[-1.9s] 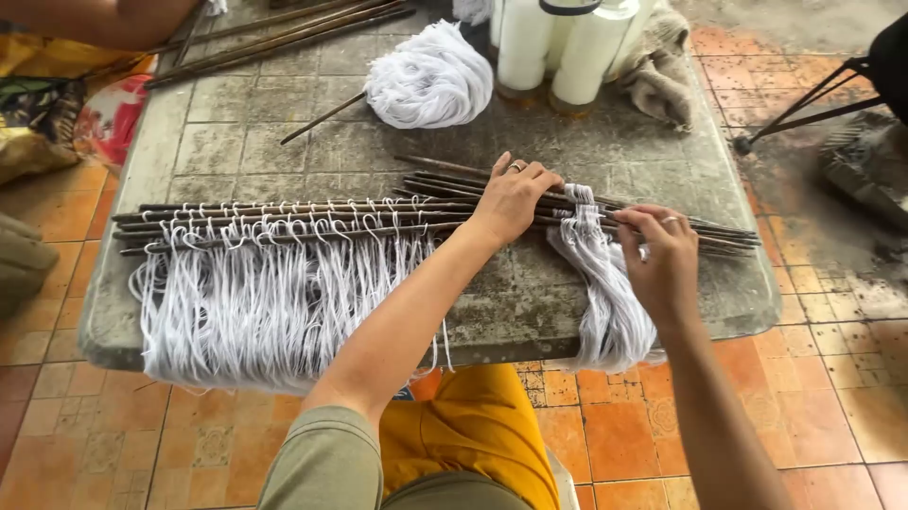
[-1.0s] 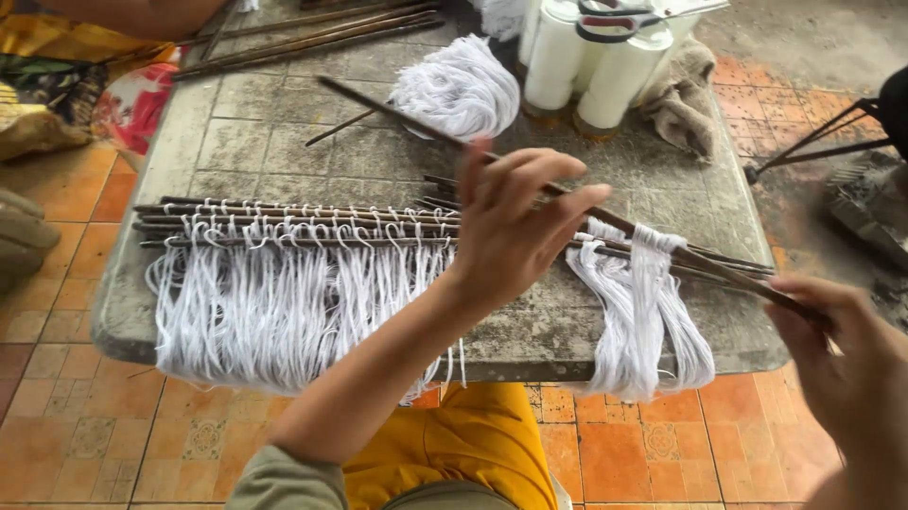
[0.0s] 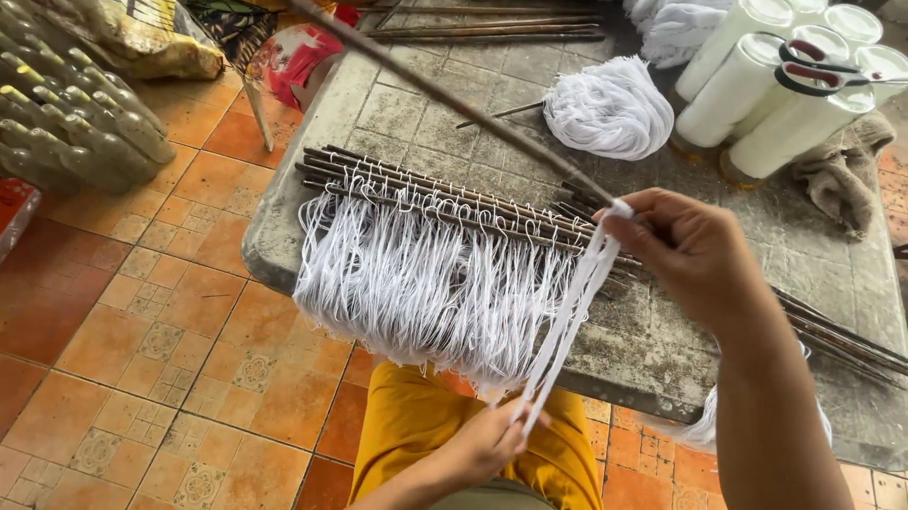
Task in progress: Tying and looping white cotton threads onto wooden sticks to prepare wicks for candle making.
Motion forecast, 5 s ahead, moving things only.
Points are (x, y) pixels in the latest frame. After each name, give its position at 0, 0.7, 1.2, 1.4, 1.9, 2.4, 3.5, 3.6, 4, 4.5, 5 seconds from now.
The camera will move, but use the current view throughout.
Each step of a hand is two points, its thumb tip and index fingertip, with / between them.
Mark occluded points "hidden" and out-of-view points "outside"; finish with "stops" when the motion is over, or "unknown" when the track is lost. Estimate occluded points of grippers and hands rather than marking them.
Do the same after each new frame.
wooden stick with white thread loops: (475, 116) (361, 169) (342, 184) (343, 188) (377, 212) (390, 221) (430, 234) (440, 233) (475, 242) (482, 220) (395, 214)
left hand: (524, 422)/(545, 430) (552, 299)/(547, 278) (501, 283)/(507, 276) (539, 294)/(544, 287) (485, 277)/(499, 283) (463, 266)/(487, 268) (409, 248)/(410, 213) (380, 242)/(396, 233) (287, 226)/(308, 258) (313, 260)/(320, 230) (568, 321)/(562, 282)
right hand: (614, 236)/(607, 237) (563, 286)/(559, 276) (553, 292)/(553, 294) (555, 291)/(557, 295) (568, 292)/(571, 296) (569, 294)/(571, 298) (589, 307)/(596, 319) (601, 311)/(603, 315) (627, 318)/(629, 323) (635, 315)/(632, 298) (581, 304)/(587, 312)

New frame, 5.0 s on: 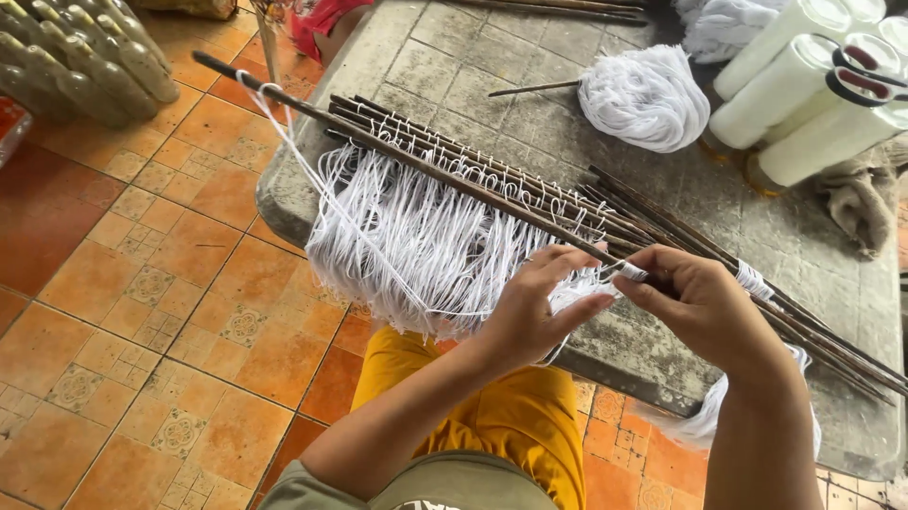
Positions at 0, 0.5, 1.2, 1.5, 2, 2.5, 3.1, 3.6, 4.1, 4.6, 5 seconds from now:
wooden stick with white thread loops: (433, 173) (461, 180) (459, 179) (405, 171) (459, 185) (453, 188) (437, 145) (466, 164) (465, 168) (428, 145) (451, 164)
left hand: (606, 300)/(599, 262) (458, 203)/(475, 203) (323, 180)/(297, 151) (594, 300)/(592, 276) (395, 182)/(418, 185) (305, 160)/(332, 158) (583, 277)/(587, 268) (428, 179)/(436, 177) (359, 153)/(365, 150) (576, 265)/(590, 262) (408, 173)/(429, 171)
right hand: (616, 286)/(620, 296) (632, 292)/(632, 299) (626, 292)/(625, 296) (603, 288)/(605, 292) (624, 293)/(634, 306) (618, 293)/(626, 303) (612, 272)/(614, 278) (621, 275)/(626, 286) (618, 277)/(625, 286) (602, 267)/(602, 272) (608, 274)/(620, 286)

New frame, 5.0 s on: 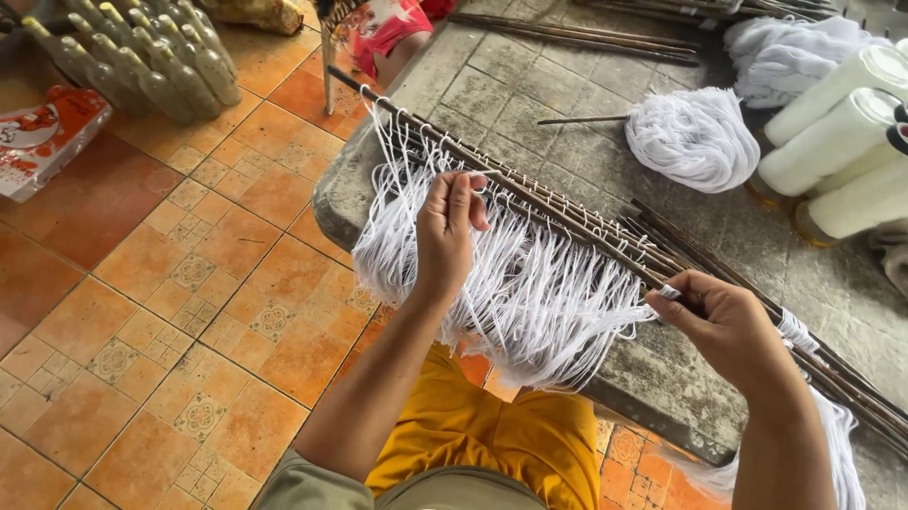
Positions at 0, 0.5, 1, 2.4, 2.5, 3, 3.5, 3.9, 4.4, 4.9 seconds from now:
wooden stick with white thread loops: (504, 183) (494, 175) (473, 159) (490, 180) (491, 181) (493, 180) (496, 183) (501, 178) (489, 175) (477, 166)
left hand: (465, 188)/(484, 188) (458, 200)/(451, 179) (602, 293)/(608, 288) (488, 205)/(498, 212) (493, 209)/(495, 209) (515, 225)/(524, 222) (510, 222)/(513, 215) (496, 218)/(485, 214) (618, 328)/(623, 315) (599, 297)/(607, 303)
right hand: (650, 303)/(661, 317) (645, 300)/(652, 306) (638, 298)/(640, 301) (652, 315)/(645, 319) (649, 316)/(645, 321) (650, 314)/(646, 307) (656, 317)/(652, 312) (656, 312)/(654, 313) (626, 307)/(629, 284) (627, 311)/(625, 301)

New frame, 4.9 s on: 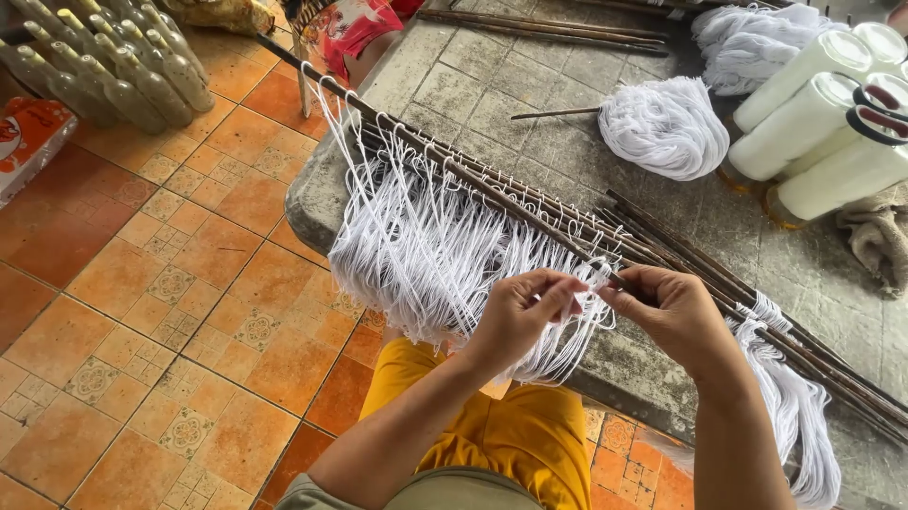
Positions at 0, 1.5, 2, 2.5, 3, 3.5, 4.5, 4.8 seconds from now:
wooden stick with white thread loops: (447, 163) (479, 169) (469, 173) (471, 174) (478, 182) (429, 169) (455, 170) (462, 165)
left hand: (574, 289)/(582, 294) (478, 239)/(460, 200) unknown
right hand: (602, 301)/(600, 291) (627, 294)/(630, 297) (628, 299)/(627, 300) (634, 303)/(633, 303) (634, 304)/(632, 304) (615, 297)/(617, 302) (623, 295)/(626, 302) (625, 293)/(629, 300)

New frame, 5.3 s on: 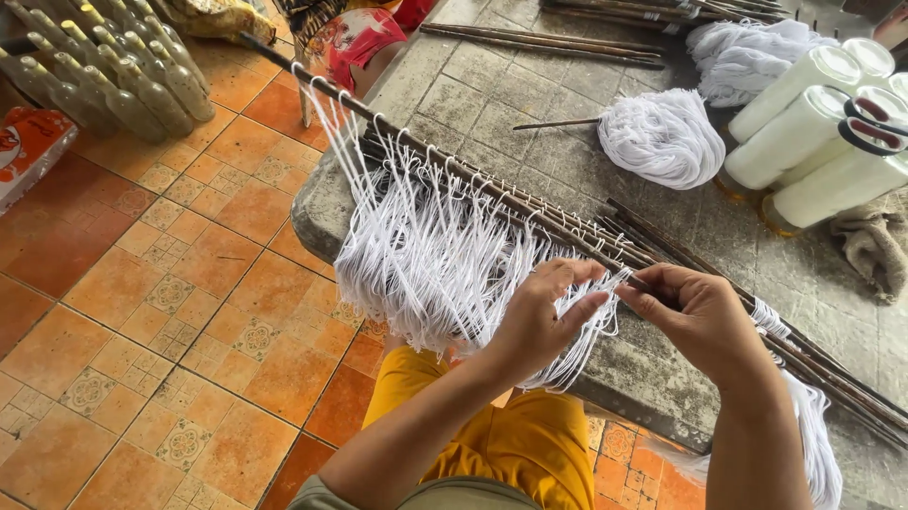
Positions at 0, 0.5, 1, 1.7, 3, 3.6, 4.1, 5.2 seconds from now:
wooden stick with white thread loops: (447, 163) (450, 170) (448, 154) (445, 168) (464, 127) (402, 152) (503, 172) (497, 194)
left hand: (597, 296)/(601, 279) (558, 274)/(561, 275) (594, 301)/(588, 274) (594, 308)/(581, 284) (577, 403)/(574, 405) (621, 307)/(633, 264) (549, 486)/(549, 472) (543, 304)/(535, 224)
right hand: (622, 295)/(623, 300) (614, 298)/(618, 302) (616, 296)/(614, 298) (616, 308)/(616, 314) (794, 244)/(781, 247) (742, 261)/(724, 268) (805, 274)/(793, 278) (752, 280)/(743, 287)

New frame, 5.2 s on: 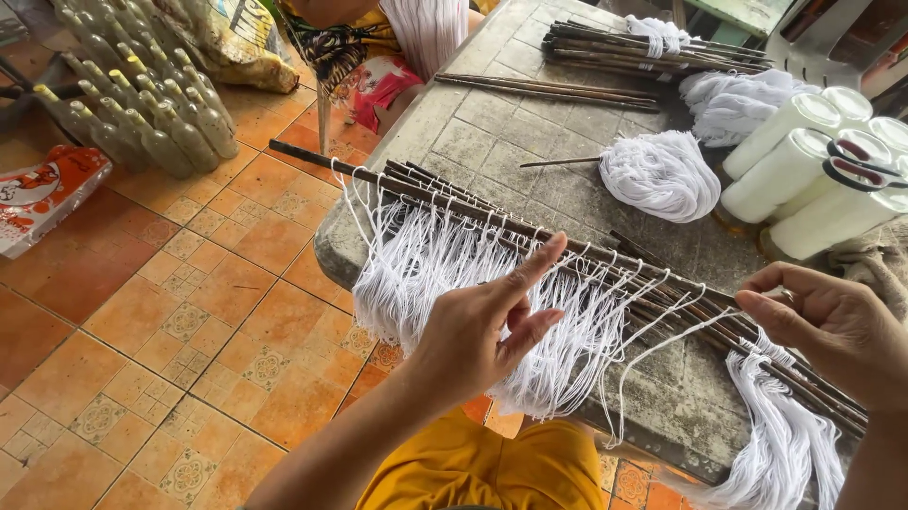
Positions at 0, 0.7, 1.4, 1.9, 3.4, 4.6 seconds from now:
wooden stick with white thread loops: (511, 224) (531, 221) (543, 215) (542, 208) (489, 319) (517, 231)
left hand: (555, 319)/(548, 247) (502, 272)/(489, 215) (456, 242)/(422, 188) (483, 296)/(487, 275) (432, 277)/(457, 270) (420, 213)/(437, 181)
right hand: (746, 302)/(739, 309) (751, 300)/(747, 309) (757, 302)/(747, 304) (771, 304)/(761, 306) unknown

